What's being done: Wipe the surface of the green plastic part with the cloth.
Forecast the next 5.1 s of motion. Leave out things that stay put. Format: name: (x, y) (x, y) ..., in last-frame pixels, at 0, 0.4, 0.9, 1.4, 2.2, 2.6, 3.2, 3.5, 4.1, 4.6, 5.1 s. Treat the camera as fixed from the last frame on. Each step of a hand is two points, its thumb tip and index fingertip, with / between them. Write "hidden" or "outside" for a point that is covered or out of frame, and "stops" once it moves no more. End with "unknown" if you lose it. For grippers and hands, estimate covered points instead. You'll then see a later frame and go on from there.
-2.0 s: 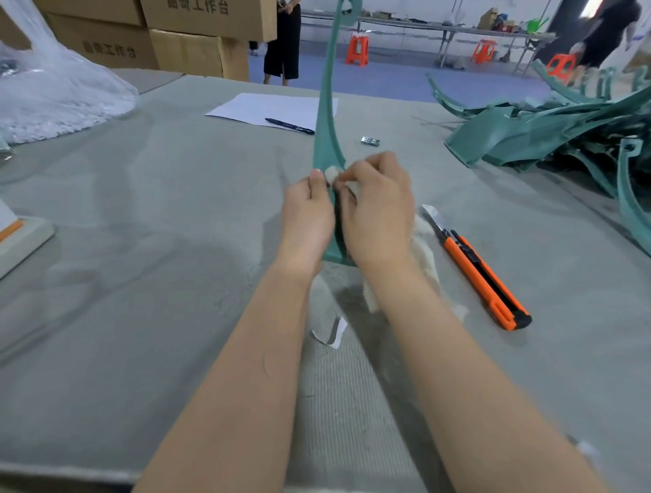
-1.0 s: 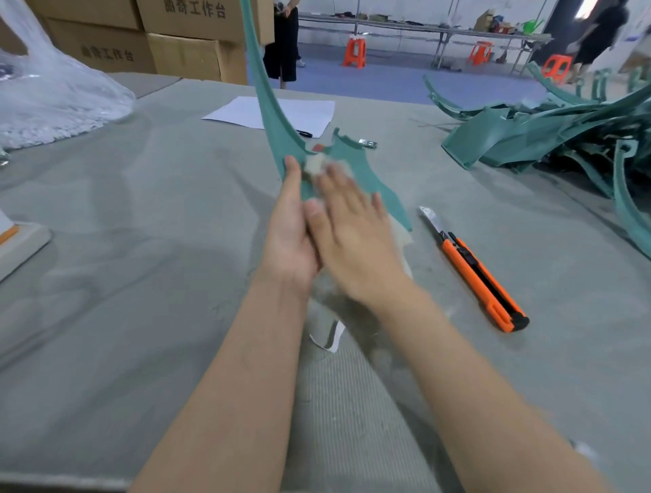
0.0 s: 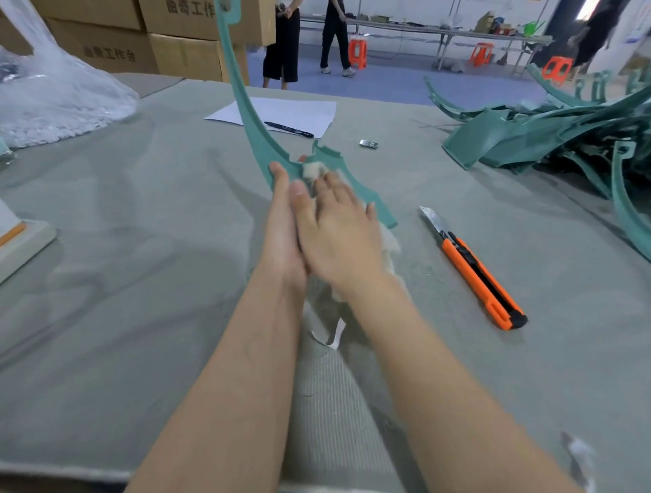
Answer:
green plastic part with long curved arm: (328, 168) (307, 181) (314, 171) (320, 192) (338, 265) (353, 272) (353, 272) (347, 274) (342, 284) (331, 229) (335, 173)
off-white wiping cloth: (388, 244) (391, 215) (322, 198) (358, 182) (348, 200) (371, 203) (410, 195) (413, 172) (404, 208) (424, 217) (434, 221)
left hand: (281, 167)/(334, 169) (291, 157)/(338, 160) (273, 146)/(328, 168) (299, 149)/(342, 157) (349, 207)/(362, 207) (369, 219)/(381, 209) (357, 235)/(372, 233) (353, 234)/(364, 238) (352, 251)/(358, 258) (312, 194)/(323, 196) (316, 158)/(344, 153)
right hand: (296, 187)/(320, 171) (316, 159)/(345, 159) (311, 227)/(304, 192) (358, 150)/(362, 130) (370, 122)/(368, 132) (406, 139)/(396, 136) (446, 130)/(431, 127) (483, 109)/(437, 90) (445, 152)/(454, 156) (488, 165)/(454, 162) (377, 157)/(394, 130)

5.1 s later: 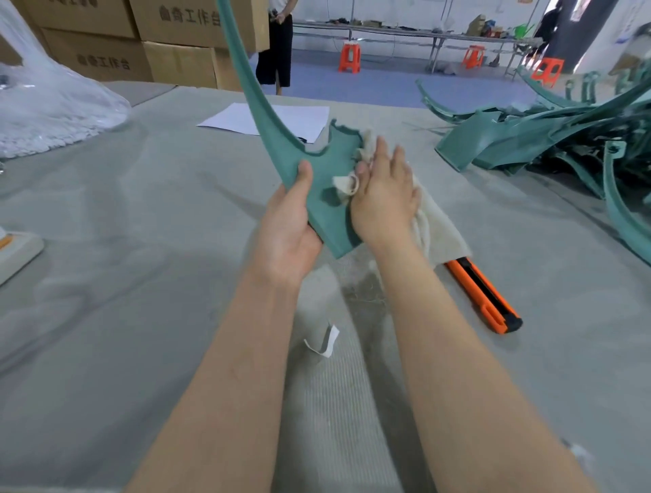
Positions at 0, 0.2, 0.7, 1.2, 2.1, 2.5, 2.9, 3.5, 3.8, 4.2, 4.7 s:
green plastic part with long curved arm: (325, 178) (324, 163) (324, 175) (339, 205) (311, 170) (309, 161) (333, 169) (328, 171) (394, 192) (377, 194) (316, 172)
off-white wiping cloth: (427, 224) (394, 223) (415, 195) (424, 235) (403, 220) (373, 199) (385, 183) (398, 183) (409, 227) (444, 159) (405, 203)
left hand: (306, 164)/(335, 158) (302, 167)/(325, 167) (285, 163)/(306, 151) (329, 174)/(352, 176) (292, 169)/(323, 167) (276, 153)/(300, 141) (323, 169)/(329, 158) (306, 173)/(310, 157) (364, 243)/(387, 201) (305, 154)/(359, 168) (318, 178)/(321, 178)
right hand: (368, 161)/(385, 134) (309, 204)/(322, 165) (450, 154)/(459, 156) (378, 163)/(380, 166) (326, 171)/(332, 178) (378, 174)/(361, 175) (378, 181)/(412, 176) (428, 163)/(402, 172) (429, 185)/(416, 185) (454, 159)/(446, 159) (414, 174)/(399, 172)

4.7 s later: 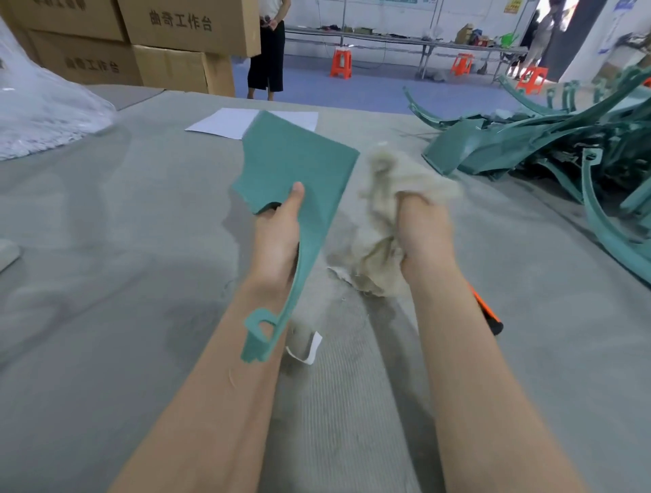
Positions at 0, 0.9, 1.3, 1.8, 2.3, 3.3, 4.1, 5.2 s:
green plastic part with long curved arm: (300, 178) (326, 168) (306, 197) (301, 208) (332, 193) (310, 230) (317, 231) (349, 249)
off-white wiping cloth: (389, 208) (374, 190) (428, 202) (306, 186) (362, 162) (312, 175) (325, 170) hidden
left hand: (301, 184)/(305, 184) (336, 195)/(340, 193) (312, 207)/(318, 210) (312, 210)/(319, 198) (348, 193)/(358, 205) (295, 176)/(337, 183) (303, 179)/(339, 185) (334, 187)/(331, 210)
right hand: (396, 180)/(382, 178) (365, 191)/(353, 198) (471, 153)/(450, 156) (334, 209)/(328, 187) (369, 186)/(372, 147) (322, 195)/(323, 161) (332, 192)/(337, 158) (410, 181)/(393, 193)

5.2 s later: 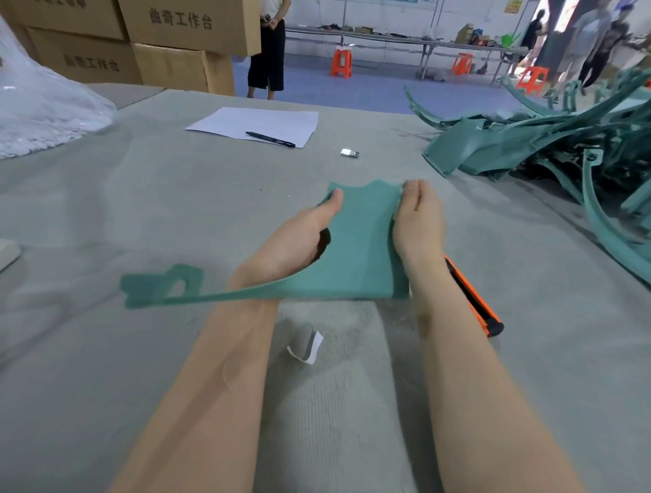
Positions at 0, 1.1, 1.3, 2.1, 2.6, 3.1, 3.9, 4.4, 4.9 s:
green plastic part with long curved arm: (351, 249) (328, 243) (327, 249) (284, 163) (308, 166) (197, 163) (352, 220) (318, 167) (347, 218)
off-white wiping cloth: hidden (395, 214) (371, 215) (331, 178) (355, 182) (283, 266) (412, 209) (378, 212) (391, 187)
left hand: (337, 188)/(333, 210) (316, 201)/(338, 201) (323, 217)/(346, 218) (309, 180)/(333, 167) (316, 176)/(323, 173) (183, 168)/(199, 164) (337, 217)/(347, 215) (347, 194)/(340, 174) (337, 188)/(348, 212)
right hand: (412, 182)/(396, 193) (426, 180)/(380, 181) (389, 184)/(371, 214) (346, 183)/(345, 195) (366, 173)/(363, 210) (278, 251)/(299, 297) (411, 195)/(397, 199) (373, 198)/(367, 207) (380, 194)/(395, 172)

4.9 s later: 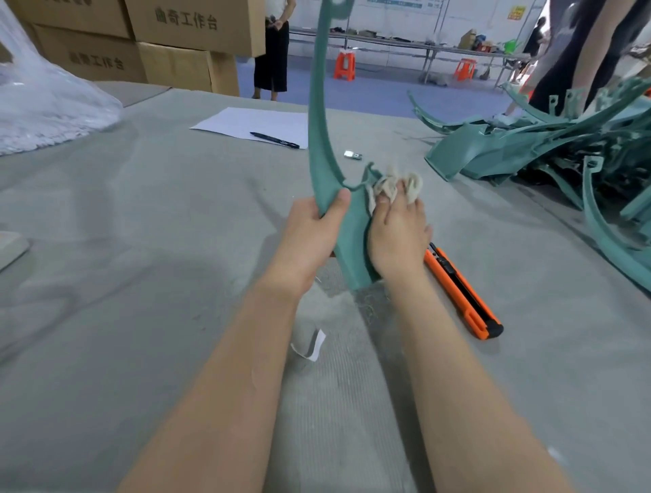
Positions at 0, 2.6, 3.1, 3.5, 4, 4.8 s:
green plastic part with long curved arm: (351, 219) (329, 199) (367, 182) (344, 194) (352, 192) hidden
off-white wiping cloth: (395, 189) (352, 164) (424, 174) (402, 198) (422, 211) hidden
left hand: (342, 189)/(352, 213) (288, 133)/(368, 160) (364, 173)/(373, 171) (336, 173)/(343, 167) (338, 176)/(361, 167) unknown
right hand: (384, 196)/(399, 175) (360, 156)/(355, 163) (425, 182)/(407, 192) (421, 201)/(405, 204) (421, 210)/(420, 209) outside

